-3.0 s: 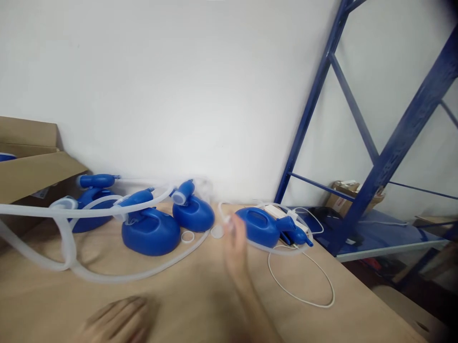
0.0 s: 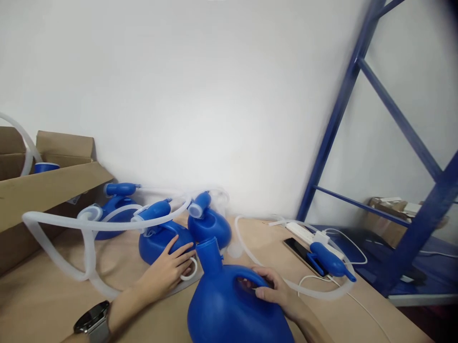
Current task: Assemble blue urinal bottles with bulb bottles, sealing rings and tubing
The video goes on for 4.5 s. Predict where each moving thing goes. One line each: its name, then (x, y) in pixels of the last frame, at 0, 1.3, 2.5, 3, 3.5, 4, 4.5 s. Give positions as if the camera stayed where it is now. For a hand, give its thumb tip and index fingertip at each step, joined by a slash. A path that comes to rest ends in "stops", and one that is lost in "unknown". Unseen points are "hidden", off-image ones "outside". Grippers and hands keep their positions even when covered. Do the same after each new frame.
blue urinal bottle: (236, 309) (241, 302) (235, 299) (243, 313) (244, 308) stops
blue bulb bottle with handle: (328, 260) (328, 260) (328, 260) (328, 260) (330, 258) (328, 252) (249, 214)
white sealing ring: (189, 269) (194, 268) hidden (194, 289) (199, 277) stops
white sealing ring: (203, 254) (203, 254) (203, 254) (203, 254) (205, 254) (211, 226) (213, 213)
left hand: (182, 266)/(196, 262) (185, 276)/(208, 258) outside (210, 239)/(223, 255) (211, 259)/(204, 263) (213, 226)/(210, 228) (211, 216)/(212, 196)
right hand: (254, 292)/(244, 284) (250, 283)/(241, 264) (251, 317)/(241, 295) (255, 301)/(252, 283) (322, 256)/(341, 253) (351, 251)/(358, 257) (279, 199)/(279, 202)

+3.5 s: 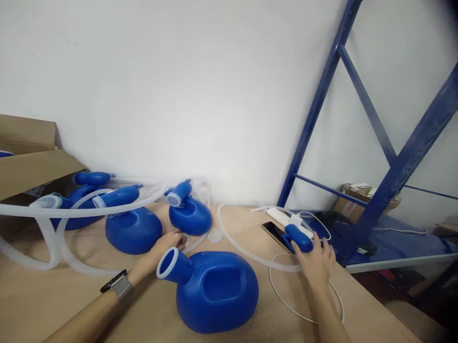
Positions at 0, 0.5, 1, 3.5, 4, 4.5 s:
blue bulb bottle with handle: (299, 238) (296, 232) (218, 198) hidden (234, 212) (242, 232)
white sealing ring: (183, 240) (185, 212) (183, 197) hidden (219, 205) (231, 228)
left hand: (189, 244)/(183, 249) (185, 212)/(185, 214) (175, 200)/(182, 182) unknown
right hand: (292, 237)/(309, 233) (315, 231)/(321, 235) (245, 183)/(249, 186) unknown

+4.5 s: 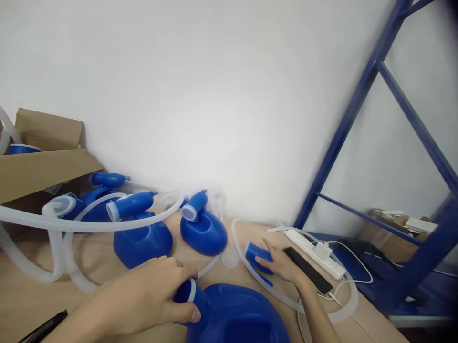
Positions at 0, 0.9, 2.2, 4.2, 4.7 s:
blue bulb bottle with handle: (260, 257) (263, 263) (257, 238) (207, 318) (219, 282)
white sealing ring: (248, 250) hidden (229, 228) (169, 326) (195, 275)
translucent cap with strap: (230, 257) (246, 243) (225, 229) (161, 331) (188, 286)
left hand: (195, 312)/(188, 299) (205, 287)/(223, 242) (190, 239)/(199, 223) (184, 327)/(206, 249) (208, 333)/(239, 292)
right hand: (256, 254)/(261, 239) (248, 233)/(251, 242) (250, 249)/(254, 219) (206, 288)/(203, 278) (221, 255)/(217, 278)

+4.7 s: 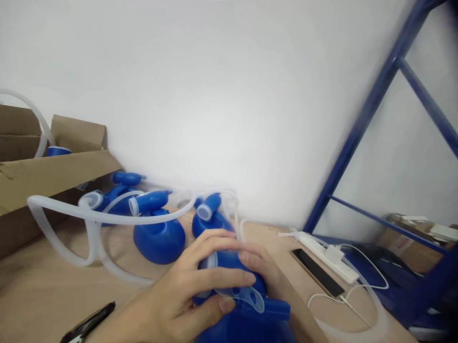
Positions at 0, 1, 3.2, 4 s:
blue bulb bottle with handle: (235, 272) (241, 280) (231, 268) (207, 259)
white sealing ring: (213, 264) hidden hidden (202, 246)
translucent cap with strap: (213, 270) (202, 291) (199, 265) (202, 243)
left hand: (228, 311)/(255, 279) (236, 303)/(243, 294) (210, 280)/(222, 237) (215, 252)/(207, 238)
right hand: (236, 248)/(231, 270) (236, 249)/(235, 267) (245, 234)/(225, 246) (269, 293)/(263, 274)

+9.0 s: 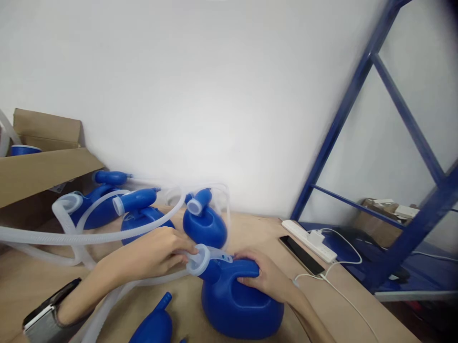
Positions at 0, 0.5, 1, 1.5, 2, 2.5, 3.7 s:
blue urinal bottle: (241, 301) (245, 299) (248, 296) (249, 291) (244, 284) (237, 283) (265, 308)
translucent corrugated tube with end cap: hidden (119, 315) (131, 313) (131, 306) (95, 279) (135, 334) (64, 286)
right hand: (236, 278)/(233, 260) (236, 278)/(233, 260) (239, 282)/(235, 263) (239, 285)/(234, 264) (240, 287)/(232, 267) (242, 283)/(237, 278) (227, 262)/(220, 256)

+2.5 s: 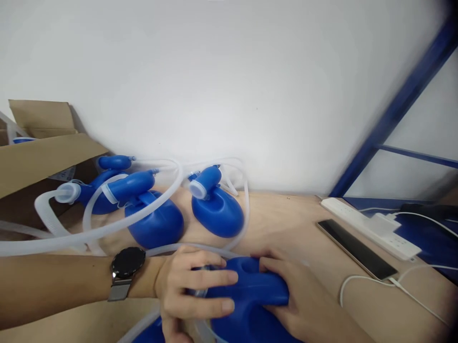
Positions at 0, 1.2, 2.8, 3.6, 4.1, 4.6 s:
blue urinal bottle: (250, 305) outside (336, 341) (315, 284) (290, 265) (290, 265)
blue bulb bottle with handle: (150, 333) (150, 333) hidden (174, 262) (181, 187) (240, 262)
translucent corrugated tube with end cap: (140, 327) (31, 297) outside (4, 288) hidden hidden
left hand: outside/(216, 314) (230, 265)/(224, 261) unknown
right hand: (260, 295)/(254, 286) (236, 269)/(228, 256) (283, 262)/(274, 241) (285, 227)/(278, 223) (282, 206)/(277, 186) unknown

